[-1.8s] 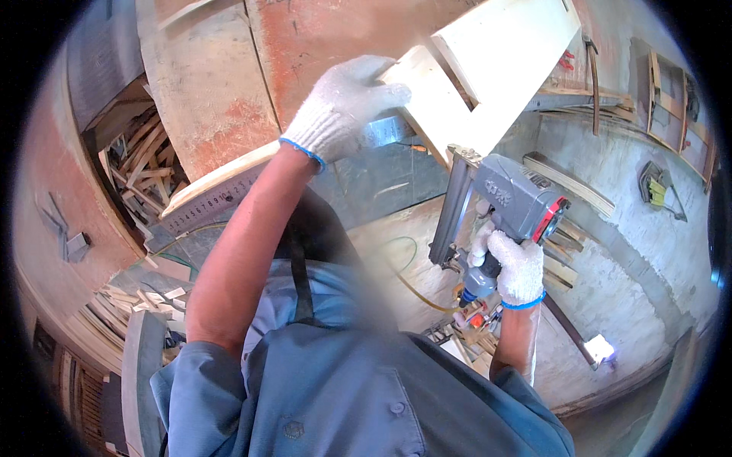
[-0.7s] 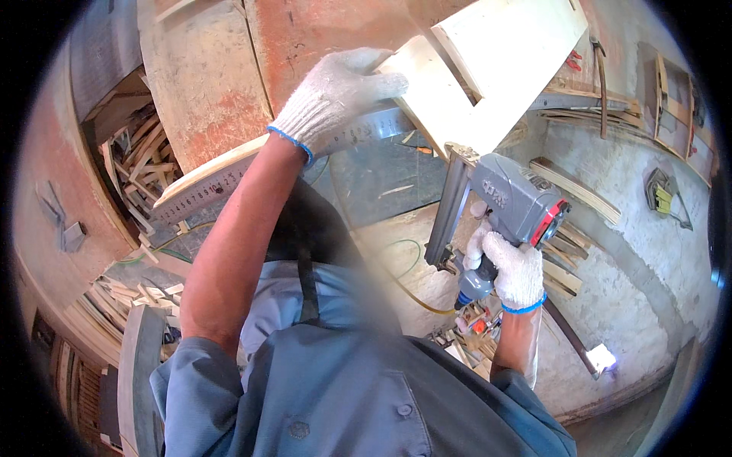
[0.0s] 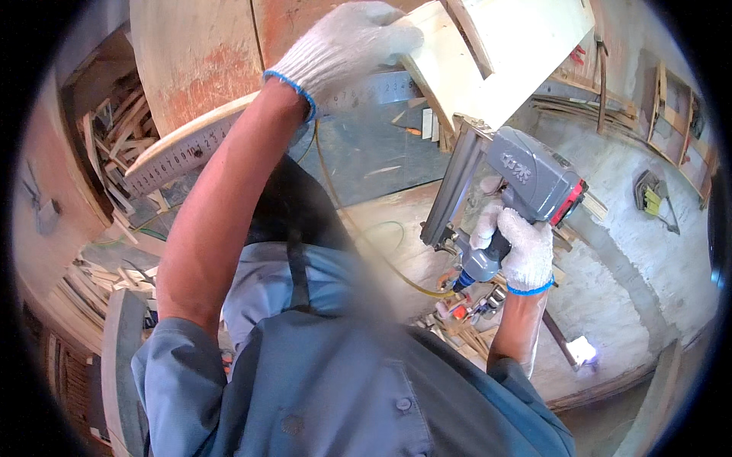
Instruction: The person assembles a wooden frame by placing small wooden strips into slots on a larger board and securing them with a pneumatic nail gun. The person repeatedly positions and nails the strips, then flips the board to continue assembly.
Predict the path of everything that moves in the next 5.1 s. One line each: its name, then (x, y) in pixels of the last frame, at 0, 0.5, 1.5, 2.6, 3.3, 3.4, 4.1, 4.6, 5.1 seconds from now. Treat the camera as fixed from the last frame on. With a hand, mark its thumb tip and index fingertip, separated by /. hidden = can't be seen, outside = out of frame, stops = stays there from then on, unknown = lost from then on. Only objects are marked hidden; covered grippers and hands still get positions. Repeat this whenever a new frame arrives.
grey and red pneumatic nail gun: (515, 189) (490, 219) (515, 182) (508, 175) (435, 161) (439, 171) (498, 185) (503, 155) (513, 170)
slotted plywood board: (503, 46) (499, 52) (504, 35) (527, 33) (512, 47) (518, 47) (517, 46) (519, 33) (522, 35)
left hand: (411, 40)/(413, 33) (407, 27)/(408, 35) (411, 34)/(403, 35) (421, 59)/(401, 64) (455, 50)/(448, 43) (457, 55)/(451, 46) (451, 46)/(438, 41) (447, 46)/(435, 44) (446, 46)/(438, 47)
right hand: (498, 209)/(491, 186) (477, 246)/(478, 221) (495, 200)/(494, 182) (474, 201)/(472, 184) (396, 225)/(420, 168) (398, 225)/(424, 169) (468, 226)/(464, 210) (477, 196)/(475, 178) (485, 204)/(484, 197)

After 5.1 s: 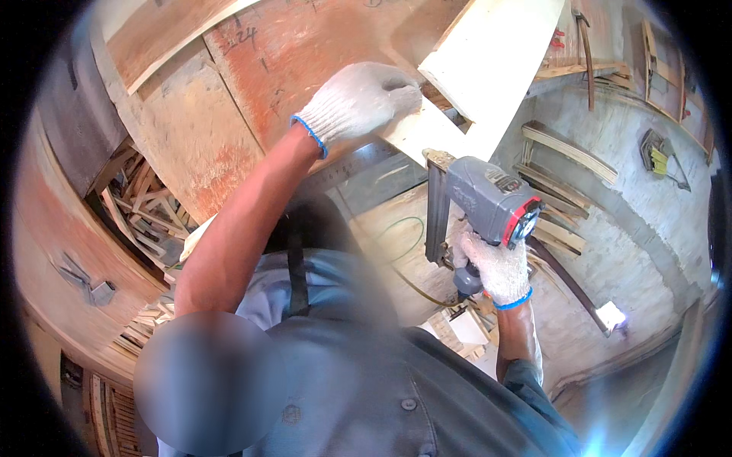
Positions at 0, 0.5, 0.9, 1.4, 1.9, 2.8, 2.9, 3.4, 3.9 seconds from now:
grey and red pneumatic nail gun: (483, 208) (498, 220) (520, 231) (556, 209) (583, 183) (592, 62) stops
slotted plywood board: (486, 66) (490, 64) (491, 45) (496, 27) outside outside outside outside outside
left hand: (414, 101)/(410, 93) (417, 77)/(410, 78) (443, 51)/(426, 56) (442, 31)/(407, 24) unknown
right hand: (465, 233)/(465, 225) (438, 231)/(440, 231) (457, 236)/(460, 224) (499, 207)/(498, 213) (531, 173)/(528, 179) outside outside outside outside

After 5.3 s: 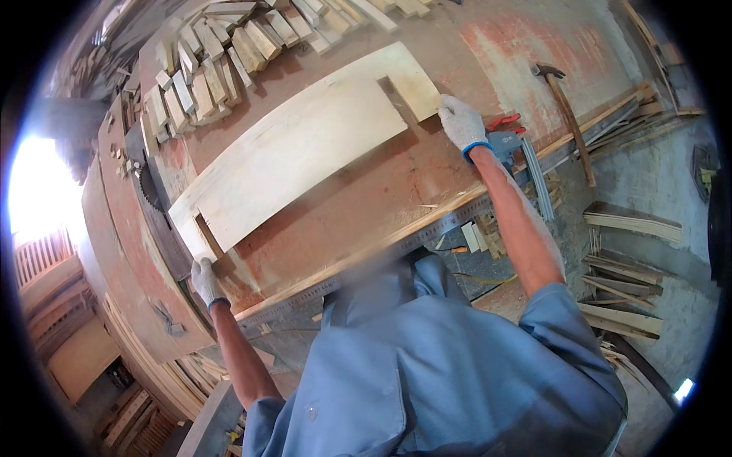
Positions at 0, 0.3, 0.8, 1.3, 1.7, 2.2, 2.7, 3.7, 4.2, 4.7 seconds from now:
slotted plywood board: hidden hidden hidden hidden (288, 169) (295, 196) (292, 181) hidden hidden hidden
slotted plywood board: (303, 143) (290, 157) (297, 150) (300, 165) (312, 201) (319, 225) (319, 213) (302, 152) stops
left hand: (203, 259)/(207, 258) (204, 263)/(185, 259) (223, 263)/(197, 251) (217, 267)/(200, 251) (231, 290)/(206, 265) (230, 293)/(204, 265) (232, 286)/(201, 259) (218, 249)/(193, 251) stops
right hand: (440, 106)/(442, 103) (436, 105)/(436, 98) (448, 95)/(456, 93) (456, 95)/(467, 97) (493, 117)/(503, 107) (517, 112)/(528, 111) (518, 120)/(527, 117) (438, 97)/(447, 105) (405, 111)/(440, 102) (405, 113)/(443, 101)

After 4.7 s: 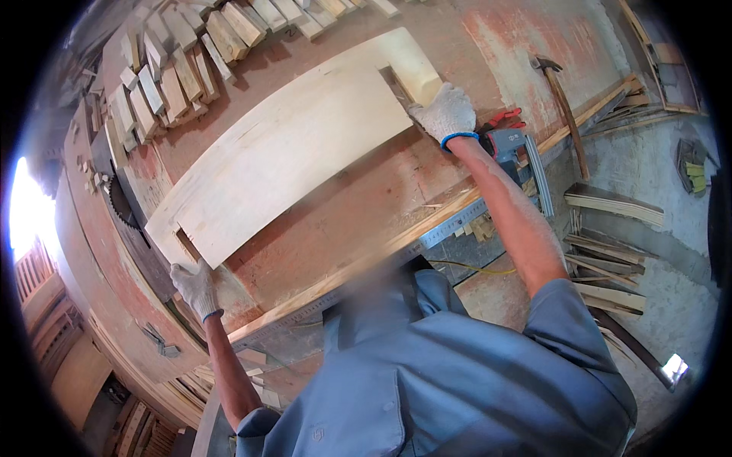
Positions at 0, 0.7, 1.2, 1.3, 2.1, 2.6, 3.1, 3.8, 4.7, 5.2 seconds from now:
grey and red pneumatic nail gun: (511, 149) (511, 149) (511, 149) (511, 149) (509, 154) (528, 132) (480, 105) (451, 37) (414, 40) (402, 52)
left hand: (201, 260)/(180, 264) (201, 263)/(176, 268) (336, 107)/(321, 81) (345, 106)/(335, 82) (338, 107)/(330, 84) (339, 105)/(330, 82) (338, 105)/(329, 80) (340, 108)/(329, 84) (338, 107)/(326, 82) (335, 108)/(324, 79)
right hand: (406, 105)/(446, 93) (412, 105)/(444, 92) (401, 105)/(439, 93) (400, 105)/(439, 95) (498, 180)/(518, 158) (524, 147)/(520, 145) (474, 119)/(483, 129) (443, 47)/(455, 56) (412, 55)/(424, 64) (396, 68)/(411, 74)

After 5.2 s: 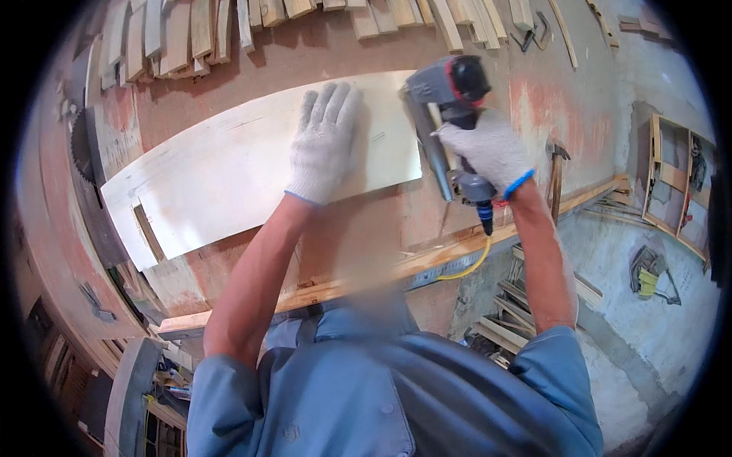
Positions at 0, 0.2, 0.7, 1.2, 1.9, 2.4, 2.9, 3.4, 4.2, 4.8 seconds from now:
grey and red pneumatic nail gun: (452, 109) (452, 131) (455, 184) (449, 207) (481, 185) (483, 167) (436, 178) (253, 275) (211, 281) (183, 300)
slotted plywood board: (280, 160) (279, 165) (276, 159) (278, 157) (286, 148) (272, 144) (257, 140) stops
left hand: (350, 129)/(354, 93) (350, 129)/(356, 93) (348, 121)/(354, 88) (348, 120)/(351, 89) (253, 151)/(251, 121) unknown
right hand: (441, 129)/(448, 133) (442, 156)/(449, 156) (447, 210)/(455, 210) (443, 229)/(451, 225) (469, 206)/(472, 208) (471, 184)/(473, 188) (447, 213)/(419, 185) (269, 306)/(250, 285) (202, 307)/(198, 275) (187, 334)/(177, 303)

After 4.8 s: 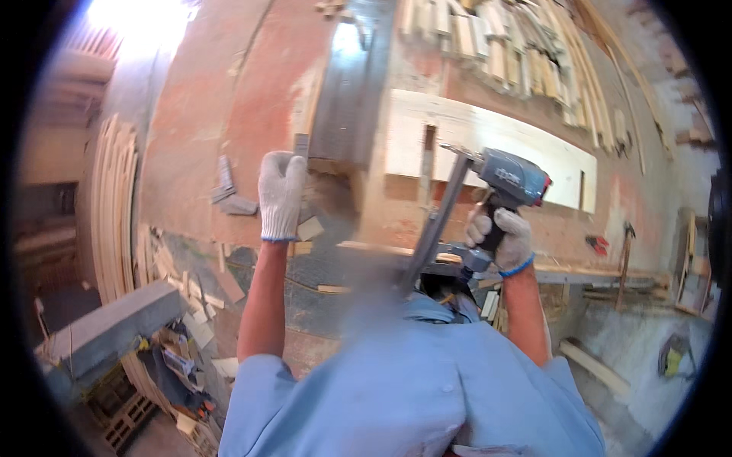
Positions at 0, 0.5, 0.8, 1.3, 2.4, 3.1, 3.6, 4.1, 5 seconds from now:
grey and red pneumatic nail gun: (492, 194) (549, 226) (578, 249) (603, 259) (606, 226) (604, 196) (604, 178) (586, 158) (567, 153)
slotted plywood board: (498, 139) (498, 139) (498, 139) (498, 139) (516, 157) (517, 160) (518, 162) (515, 160) (484, 150)
strip of metal nails: (301, 146) (526, 205) (565, 229) (603, 242) hidden hidden hidden hidden hidden
left hand: (299, 161)/(297, 162) (511, 211)/(504, 209) (554, 231)/(551, 229) (596, 248)/(595, 241) (512, 168)/(515, 152) unknown
right hand: (500, 213)/(478, 196) (553, 251)/(531, 225) (579, 271)/(565, 249) (596, 274)/(586, 255) (602, 231)/(597, 236) (599, 201)/(598, 207) (600, 183)/(598, 190) (582, 163)/(582, 172) (561, 156)/(565, 162)

